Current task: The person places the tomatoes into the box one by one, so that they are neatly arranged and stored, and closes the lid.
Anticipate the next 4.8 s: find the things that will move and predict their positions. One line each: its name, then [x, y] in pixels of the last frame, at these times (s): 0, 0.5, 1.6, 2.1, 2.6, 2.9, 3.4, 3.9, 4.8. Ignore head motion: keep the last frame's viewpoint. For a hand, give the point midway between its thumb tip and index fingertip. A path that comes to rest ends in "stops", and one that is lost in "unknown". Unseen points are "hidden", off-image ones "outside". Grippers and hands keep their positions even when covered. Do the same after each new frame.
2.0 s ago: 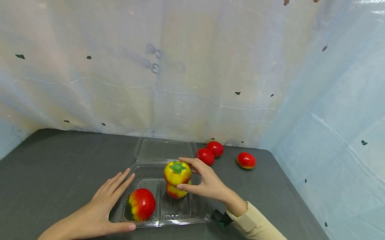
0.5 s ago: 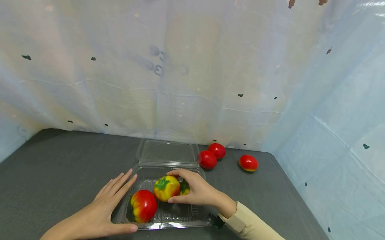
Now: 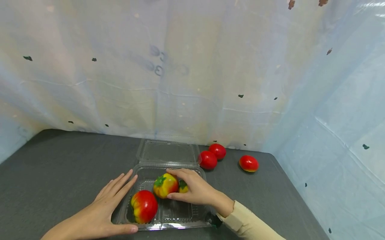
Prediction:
right hand: [164, 185] [165, 184] [175, 178] [186, 171] [195, 164] [198, 161] [203, 158] stops

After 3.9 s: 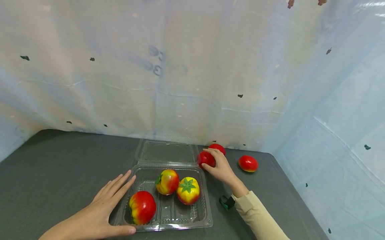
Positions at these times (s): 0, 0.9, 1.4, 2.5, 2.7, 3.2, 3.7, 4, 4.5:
red and yellow tomato: [207, 160] [207, 160] [210, 162] [215, 164] [215, 164] [216, 165] [216, 164] [216, 162] [215, 159]
right hand: [201, 158] [199, 159] [206, 161] [209, 164] [209, 165] [210, 166] [210, 164] [211, 163] [210, 161]

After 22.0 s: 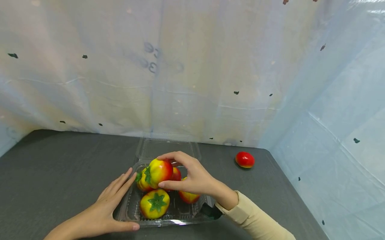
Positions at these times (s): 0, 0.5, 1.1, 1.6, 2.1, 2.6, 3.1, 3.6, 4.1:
red and yellow tomato: [155, 204] [155, 204] [155, 204] [160, 206] [166, 205] stops
red and yellow tomato: [159, 173] [151, 182] [147, 188] [148, 193] [146, 202] stops
right hand: [157, 173] [148, 182] [144, 187] [145, 193] [141, 202] [139, 203] [144, 200] [159, 187] [171, 181]

